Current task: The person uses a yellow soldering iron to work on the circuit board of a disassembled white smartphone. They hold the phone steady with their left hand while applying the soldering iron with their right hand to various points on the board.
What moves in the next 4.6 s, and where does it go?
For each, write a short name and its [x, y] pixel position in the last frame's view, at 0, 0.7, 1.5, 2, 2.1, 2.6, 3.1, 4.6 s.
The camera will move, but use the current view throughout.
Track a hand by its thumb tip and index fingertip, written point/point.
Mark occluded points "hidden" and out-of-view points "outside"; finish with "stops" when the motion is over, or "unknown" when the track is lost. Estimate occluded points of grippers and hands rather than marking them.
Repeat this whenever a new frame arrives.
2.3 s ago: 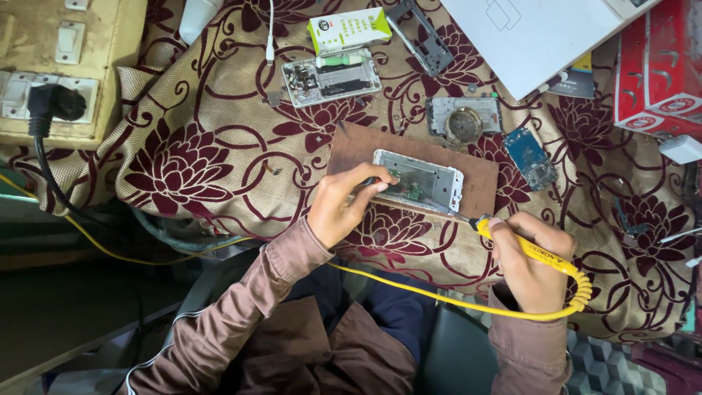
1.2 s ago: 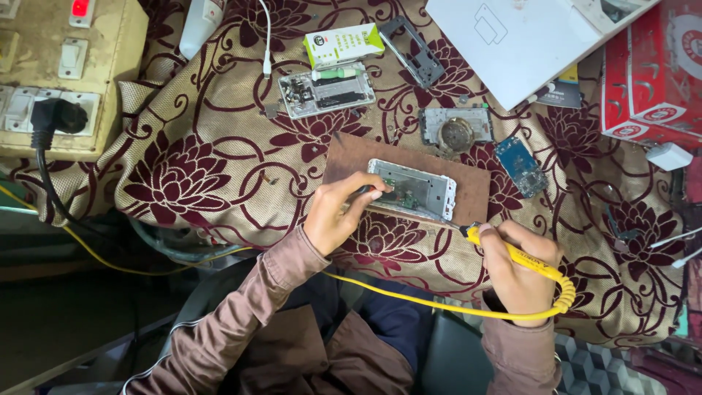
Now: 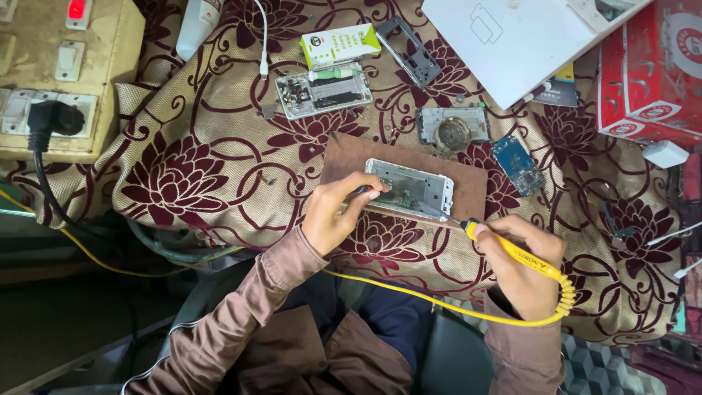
yellow soldering iron: [503, 245] [506, 239] [512, 239] [514, 235] [512, 233] [510, 237] [517, 236] [513, 241]
right hand: [481, 231]/[481, 233] [483, 225]/[481, 234] [488, 226]/[487, 239] [489, 221]/[487, 232] [490, 222]/[487, 230] [487, 223]/[483, 231] [493, 227]/[489, 230] [491, 226]/[491, 245]

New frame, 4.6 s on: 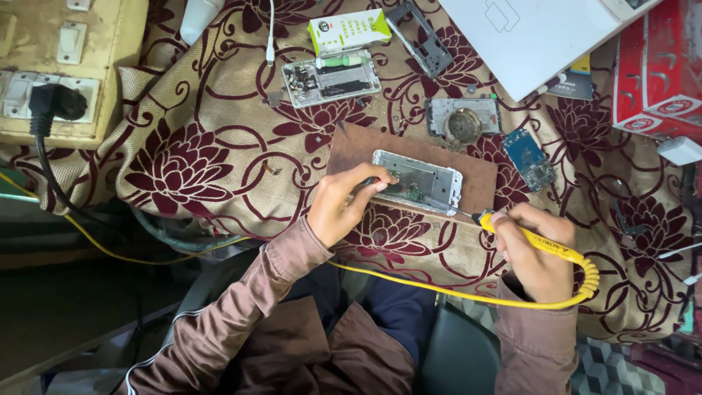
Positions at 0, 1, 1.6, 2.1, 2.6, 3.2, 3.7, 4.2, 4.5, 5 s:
left hand: [380, 184]/[386, 176] [379, 184]/[385, 177] [379, 184]/[387, 176] [378, 182]/[385, 160] [380, 182]/[390, 165] [375, 177]/[383, 158] [380, 183]/[389, 173] [379, 184]/[364, 165] [374, 181]/[360, 168] [372, 180]/[359, 172]
right hand: [498, 218]/[498, 237] [492, 221]/[492, 233] [489, 221]/[490, 235] [482, 220]/[486, 231] [485, 223]/[486, 234] [484, 221]/[486, 229] [486, 221]/[487, 231] [489, 218]/[489, 234] [487, 218]/[490, 235] [482, 221]/[489, 236]

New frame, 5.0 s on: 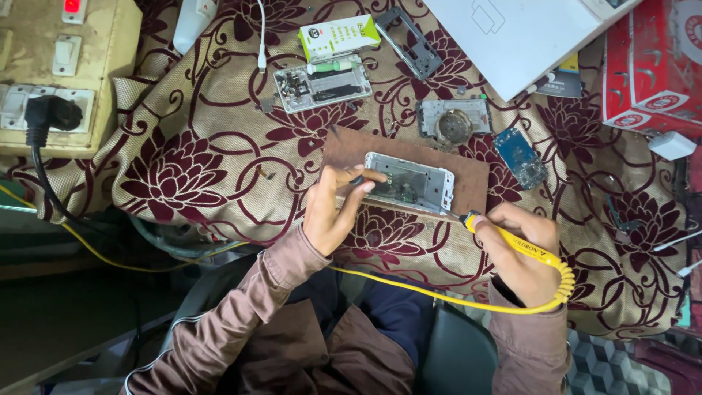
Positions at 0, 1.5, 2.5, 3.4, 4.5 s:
small dark screwdriver: [356, 181] [363, 202] [359, 197] [364, 195] [346, 180]
left hand: [367, 184]/[354, 176] [378, 198]/[370, 192] [375, 192]/[368, 186] [380, 193]/[370, 187] [360, 177]/[347, 173]

